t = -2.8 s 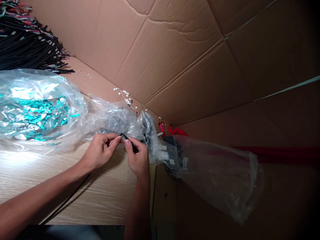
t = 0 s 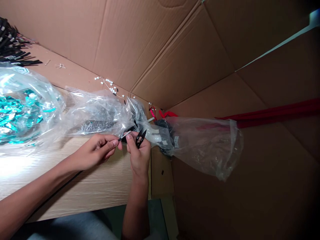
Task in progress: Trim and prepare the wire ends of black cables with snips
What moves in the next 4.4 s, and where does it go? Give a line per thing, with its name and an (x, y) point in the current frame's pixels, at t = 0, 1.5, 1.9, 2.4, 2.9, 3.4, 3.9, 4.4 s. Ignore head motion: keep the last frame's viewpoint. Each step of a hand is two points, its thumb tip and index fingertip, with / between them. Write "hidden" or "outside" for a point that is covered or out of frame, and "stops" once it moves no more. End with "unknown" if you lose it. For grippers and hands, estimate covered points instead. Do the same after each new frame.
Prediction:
black thread snips: (140, 139) (136, 142) (126, 137) (98, 144) (78, 145) (61, 140) (67, 141) (78, 141)
black cable with exposed wire ends: (109, 145) (102, 157) (89, 164) (48, 180) (11, 192) outside outside (3, 179)
left hand: (121, 141)/(120, 151) (114, 155)/(109, 167) (98, 162)/(98, 171) (66, 166)/(63, 191) (39, 168)/(22, 201) (19, 170)/outside (22, 166)/(2, 196) (37, 163)/(39, 175)
right hand: (128, 134)/(124, 135) (122, 146)/(123, 147) (114, 142)/(114, 145) (75, 161)/(88, 152) (28, 166)/(66, 152) outside/(47, 150) (8, 159)/(45, 150) (36, 139)/(53, 139)

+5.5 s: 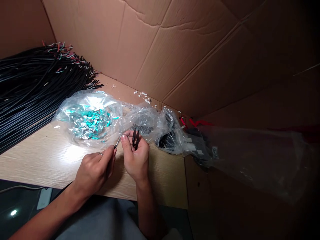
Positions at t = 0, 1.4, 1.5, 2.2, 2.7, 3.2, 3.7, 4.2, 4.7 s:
black thread snips: (135, 140) (125, 143) (128, 144) (126, 142) (128, 145) (126, 144) (124, 146) (121, 146) (124, 142)
black cable with exposed wire ends: (106, 159) (100, 156) (100, 155) (102, 158) (103, 159) (103, 163) (100, 160) (97, 157) (97, 157)
left hand: (114, 153)/(117, 154) (110, 146)/(110, 155) (110, 145)/(111, 154) (110, 147)/(111, 155) (111, 149)/(115, 155) (109, 151)/(114, 149) (108, 149)/(113, 151) (109, 146)/(108, 161) (108, 145)/(109, 155)
right hand: (123, 135)/(123, 135) (114, 138)/(114, 141) (113, 138)/(114, 138) (114, 138)/(114, 143) (117, 137)/(115, 141) (113, 141)/(114, 145) (114, 138)/(112, 141) (116, 143)/(109, 144) (113, 136)/(113, 139)

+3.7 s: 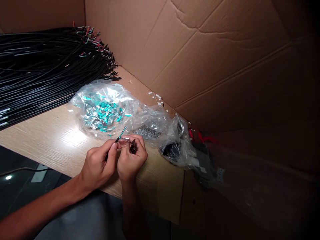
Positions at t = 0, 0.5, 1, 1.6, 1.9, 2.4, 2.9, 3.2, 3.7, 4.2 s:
black thread snips: (133, 147) (130, 147) (134, 143) (122, 134) (123, 131) (126, 127) (121, 126) (120, 125) (122, 125) (124, 126)
black cable with exposed wire ends: (107, 155) (104, 151) (104, 152) (103, 145) (105, 142) (98, 133) (97, 130) (96, 129) (98, 128) (99, 128)
left hand: (116, 147)/(120, 149) (118, 144)/(113, 158) (117, 142)/(116, 153) (115, 135)/(112, 147) (113, 138)/(114, 139) (110, 126)/(110, 136) (110, 123)/(110, 133) stops
right hand: (124, 136)/(122, 138) (126, 142)/(119, 142) (124, 134)/(123, 137) (122, 136)/(116, 134) (123, 132)/(117, 129) (122, 127)/(120, 129) (117, 126)/(116, 127) (116, 124)/(115, 130) (116, 122)/(114, 130) (117, 121)/(116, 130)

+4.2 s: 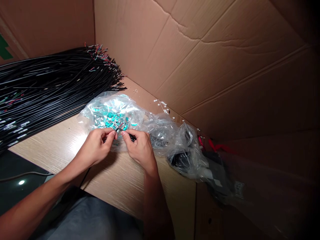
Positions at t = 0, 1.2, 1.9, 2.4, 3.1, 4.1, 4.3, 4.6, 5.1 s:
right hand: (123, 132)/(122, 140) (123, 132)/(122, 140) (125, 131)/(125, 138) (123, 131)/(123, 139) (127, 129)/(129, 141) (126, 133)/(125, 140) (125, 133)/(122, 138) (126, 133)/(121, 138) (128, 131)/(125, 138)

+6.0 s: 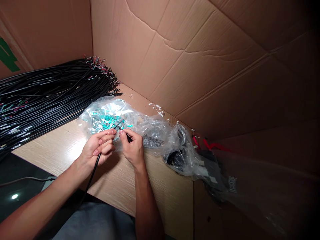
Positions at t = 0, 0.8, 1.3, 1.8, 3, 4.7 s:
black thread snips: (126, 135) (126, 136) (126, 135) (128, 138) hidden (179, 156)
black cable with exposed wire ends: (102, 147) (102, 147) (103, 150) (106, 142) (130, 157) (155, 168)
left hand: (112, 133)/(105, 133) (112, 133)/(107, 131) (114, 132)/(113, 137) (119, 132)/(116, 144) (144, 151)/(141, 155) (167, 165)/(161, 172)

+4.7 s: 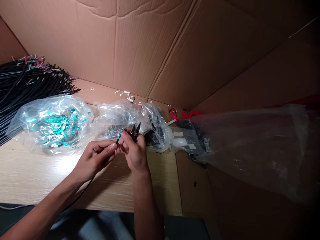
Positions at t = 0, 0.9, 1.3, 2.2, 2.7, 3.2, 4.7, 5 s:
black thread snips: (134, 133) (118, 134) (115, 133) (115, 134) (113, 133) (115, 132) (114, 132) (108, 134)
black cable with exposed wire ends: (106, 153) (89, 150) (76, 150) (70, 159) (67, 159) (70, 155) (73, 158) (72, 158)
left hand: (118, 145)/(118, 155) (102, 144)/(105, 154) (89, 142)/(95, 145) (83, 148)/(86, 143) (77, 149)/(75, 165) (84, 149)/(90, 153) (84, 150)/(89, 156) (84, 147)/(84, 163)
right hand: (122, 132)/(122, 135) (104, 135)/(106, 139) (100, 130)/(101, 132) (93, 134)/(98, 136) (88, 137)/(95, 139) (98, 133)/(100, 136) (97, 137)/(102, 138) (93, 141)/(99, 139)

